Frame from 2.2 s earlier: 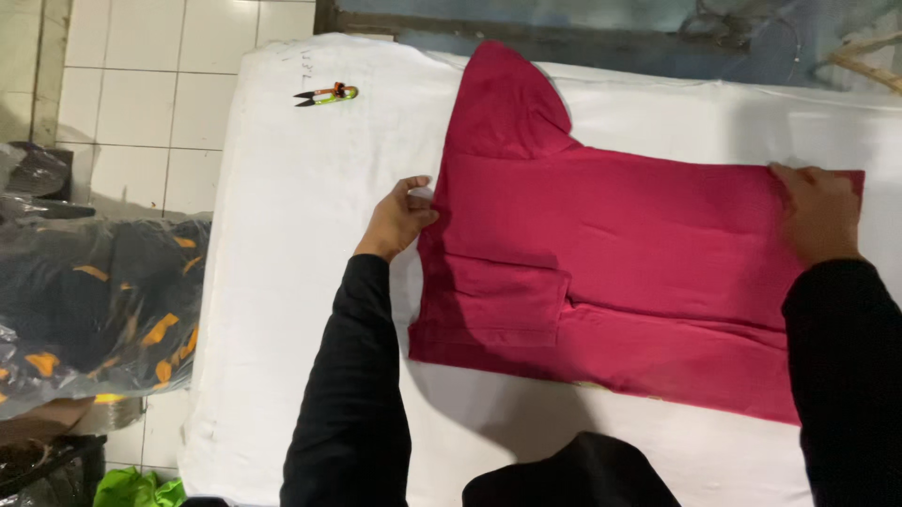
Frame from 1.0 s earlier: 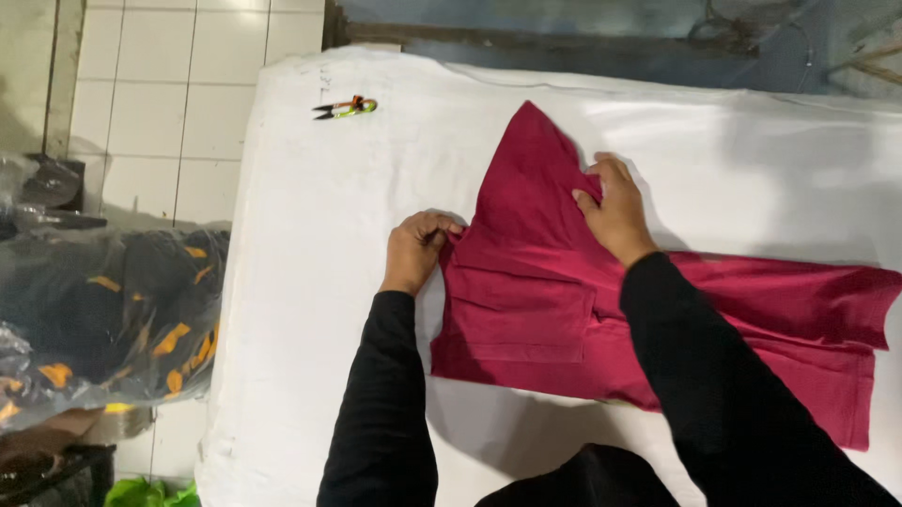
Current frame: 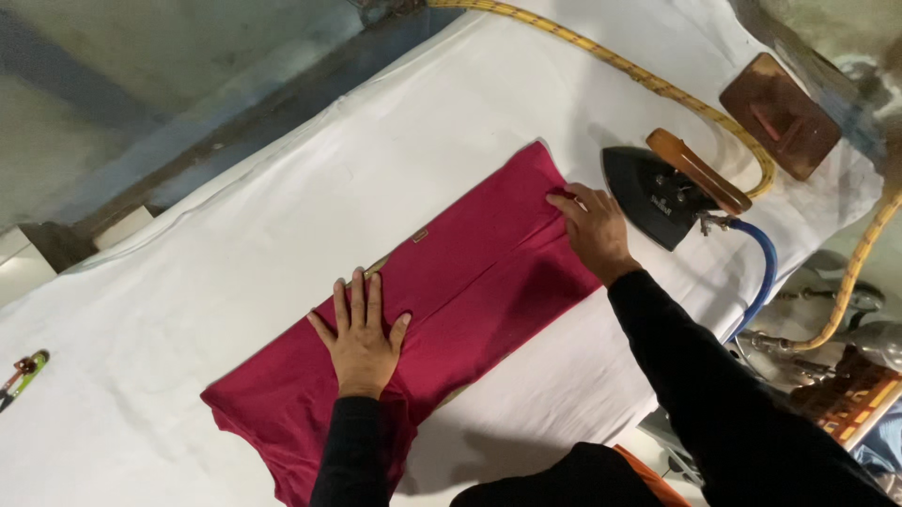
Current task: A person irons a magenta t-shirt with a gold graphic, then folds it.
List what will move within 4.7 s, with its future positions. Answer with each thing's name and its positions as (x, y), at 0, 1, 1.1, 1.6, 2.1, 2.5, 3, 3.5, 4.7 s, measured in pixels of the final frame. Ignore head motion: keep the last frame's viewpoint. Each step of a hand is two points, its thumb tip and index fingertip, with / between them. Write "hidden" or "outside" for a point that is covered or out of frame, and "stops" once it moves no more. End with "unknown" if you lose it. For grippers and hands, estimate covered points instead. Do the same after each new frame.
left hand: (409, 322)/(378, 282) (348, 322)/(321, 292) (275, 351)/(238, 331) (247, 418)/(210, 402) outside (304, 501)/(295, 500) (175, 492)/(253, 467) (225, 453)/(250, 444) (253, 406)/(229, 383)
right hand: (572, 217)/(550, 207) (498, 209)/(507, 159) (502, 209)/(517, 160) (464, 283)/(455, 279) (413, 445)/(399, 450) (417, 449)/(408, 448) (345, 377)/(347, 338) (344, 393)/(345, 322) (352, 407)/(326, 368)

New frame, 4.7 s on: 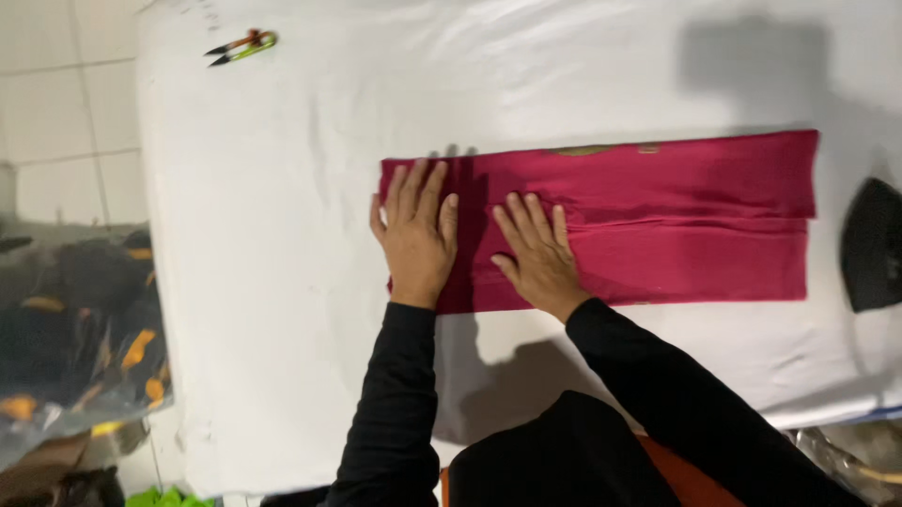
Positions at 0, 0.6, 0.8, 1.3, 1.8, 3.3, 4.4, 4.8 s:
magenta t-shirt with gold graphic: (599, 225) (599, 225) (599, 225) (573, 223) (596, 223) (554, 227) (551, 224) (524, 228)
left hand: (454, 205)/(446, 172) (630, 217)/(637, 205) (736, 199)/(743, 179) (777, 199)/(763, 141) (768, 224)/(754, 177) (708, 266)/(681, 213) (720, 303)/(698, 243) (625, 281)/(621, 252)
right hand: (496, 265)/(498, 218) (781, 226)/(789, 201) (786, 225)/(810, 192) (762, 211)/(792, 204) (810, 186)/(799, 186) (711, 258)/(734, 221) (721, 276)/(736, 263) (669, 163)/(637, 106)

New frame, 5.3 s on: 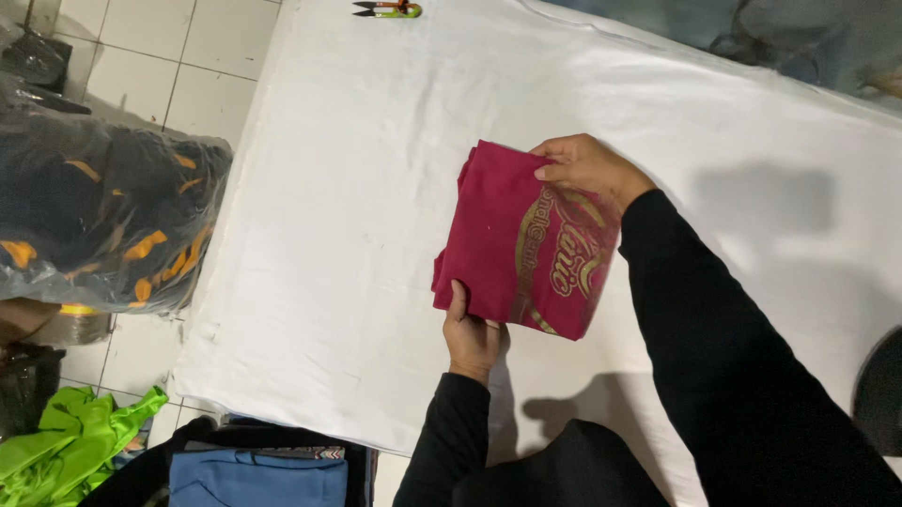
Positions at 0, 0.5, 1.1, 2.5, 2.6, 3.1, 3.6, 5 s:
magenta t-shirt with gold graphic: (524, 239) (533, 236) (534, 237) (530, 241) (526, 244) (528, 244) (604, 283) (765, 335)
left hand: (457, 286)/(468, 271) (462, 268)/(433, 240) (525, 212)/(501, 170) (459, 293)/(437, 288) (465, 296)/(443, 293) (459, 295)/(438, 281) (546, 371)/(548, 317) (735, 294)/(730, 262)
right hand: (532, 186)/(525, 171) (586, 168)/(588, 151) (570, 211)/(588, 168) (511, 177)/(505, 139) (497, 183)/(490, 143) (493, 184)/(501, 156) (647, 250)/(649, 225) (771, 350)/(818, 328)

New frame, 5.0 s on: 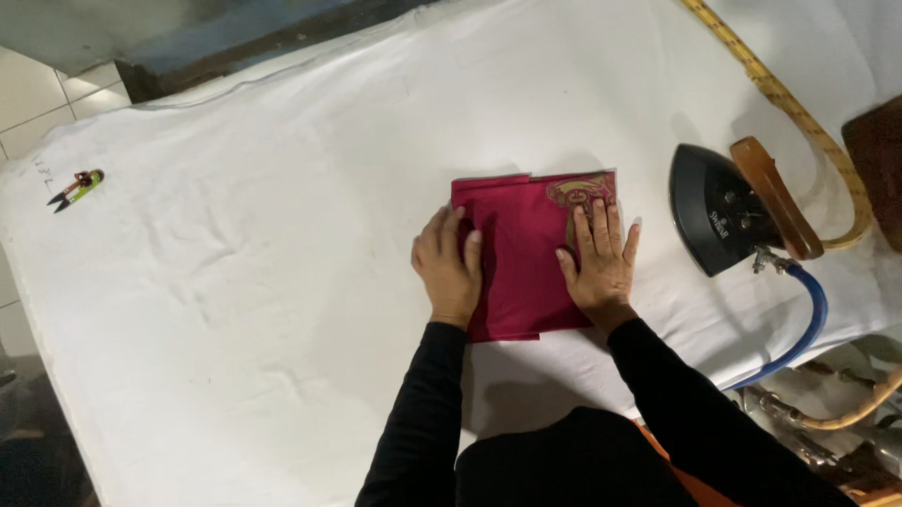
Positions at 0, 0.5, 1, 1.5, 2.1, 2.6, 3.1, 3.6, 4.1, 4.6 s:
magenta t-shirt with gold graphic: (533, 256) (532, 257) (535, 256) (532, 259) (544, 265) (536, 257) (531, 264) (535, 275) (540, 252) (540, 252)
black steam iron with wooden handle: (733, 207) (733, 207) (733, 207) (733, 207) (733, 207) (724, 209) (517, 236) (495, 221) (500, 323) (651, 290)
left hand: (480, 242)/(461, 217) (468, 217)/(450, 215) (459, 218)/(451, 214) (452, 228)/(453, 223) (471, 215)/(460, 223) (462, 210)/(446, 214) (439, 219)/(432, 218) (472, 331)/(460, 329) (386, 322)/(395, 303) (514, 319)/(492, 278)
right hand: (559, 258)/(580, 216) (558, 259)/(578, 216) (563, 222)/(588, 182) (561, 223)/(587, 182) (751, 234)/(814, 199) (756, 228)/(772, 180) (516, 248)/(528, 221) (496, 244)/(513, 234) (515, 365)/(513, 352) (685, 314)/(696, 297)

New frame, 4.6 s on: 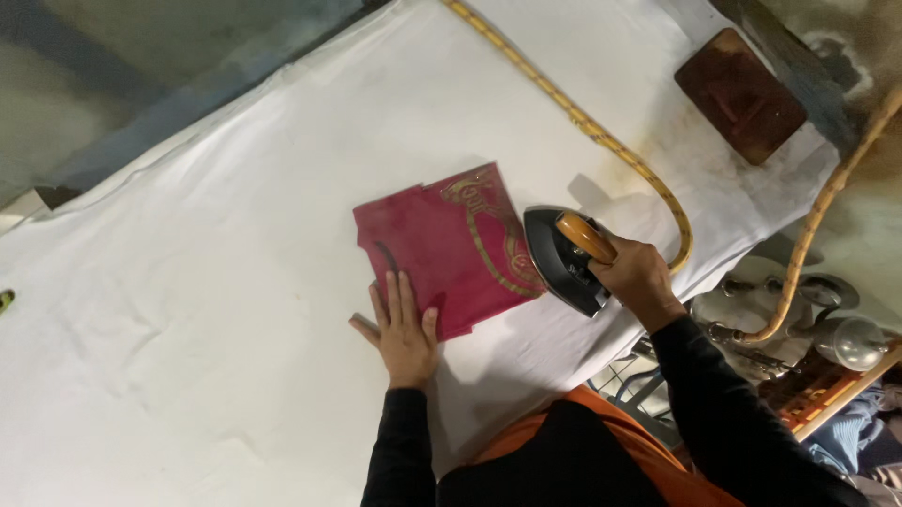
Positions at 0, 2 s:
magenta t-shirt with gold graphic: (448, 251) outside
left hand: (434, 315)/(405, 283) outside
right hand: (590, 267)/(596, 249) (358, 468)/(315, 459)

